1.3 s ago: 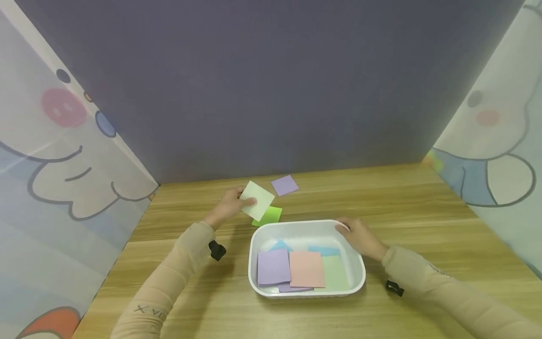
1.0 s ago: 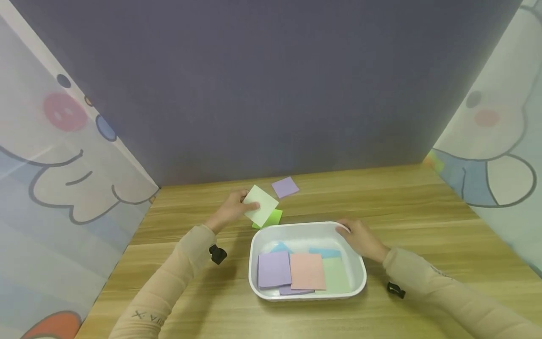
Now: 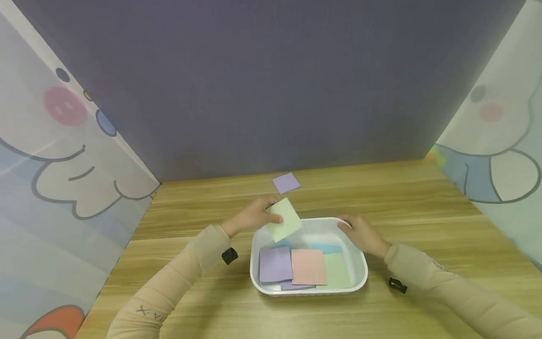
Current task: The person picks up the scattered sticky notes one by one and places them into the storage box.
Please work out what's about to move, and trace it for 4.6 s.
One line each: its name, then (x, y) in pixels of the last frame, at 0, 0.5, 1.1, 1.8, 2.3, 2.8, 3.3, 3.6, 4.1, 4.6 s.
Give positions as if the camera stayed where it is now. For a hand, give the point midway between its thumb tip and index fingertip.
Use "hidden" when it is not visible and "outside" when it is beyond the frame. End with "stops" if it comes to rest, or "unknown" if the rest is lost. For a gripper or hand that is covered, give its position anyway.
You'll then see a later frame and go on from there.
pale green sticky note pad: (283, 219) (289, 229) (294, 237) (301, 254) (301, 254) (301, 253) (298, 253) (297, 254) (295, 257) (295, 258)
left hand: (281, 219) (287, 227) (296, 235) (303, 254) (304, 255) (304, 254) (303, 248) (302, 248) (299, 254) (296, 257)

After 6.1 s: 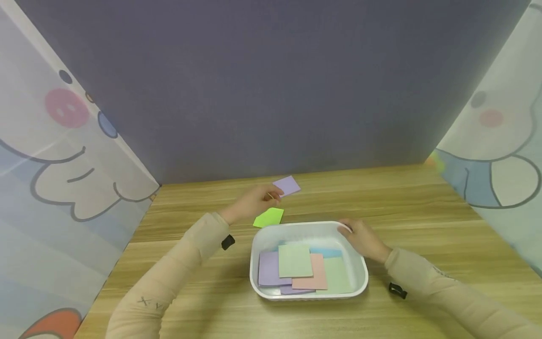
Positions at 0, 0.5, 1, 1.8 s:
left hand: (280, 203) (270, 211) (271, 219) unknown

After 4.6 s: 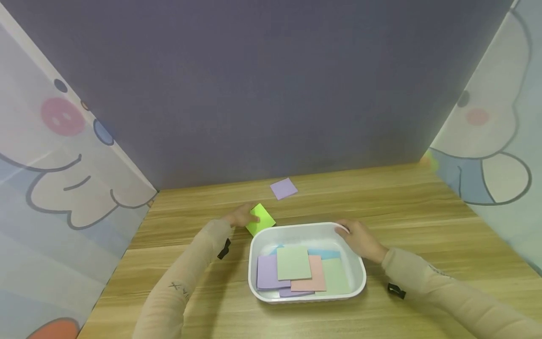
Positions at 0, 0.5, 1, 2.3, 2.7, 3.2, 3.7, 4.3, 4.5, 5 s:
neon green sticky note pad: (260, 219) (258, 218) (254, 210) (254, 201) (256, 197) (266, 200) (279, 210) (298, 219) (305, 226) (315, 240)
left hand: (256, 213) (253, 212) (249, 207) (247, 195) (251, 193) (261, 196) (275, 205) (298, 214) (305, 218) (319, 236)

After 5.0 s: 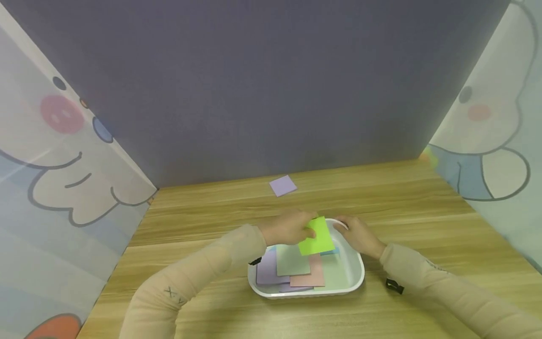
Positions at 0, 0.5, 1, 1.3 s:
neon green sticky note pad: (315, 236) (323, 247) (326, 253) hidden
left hand: (319, 233) (330, 243) (334, 249) unknown

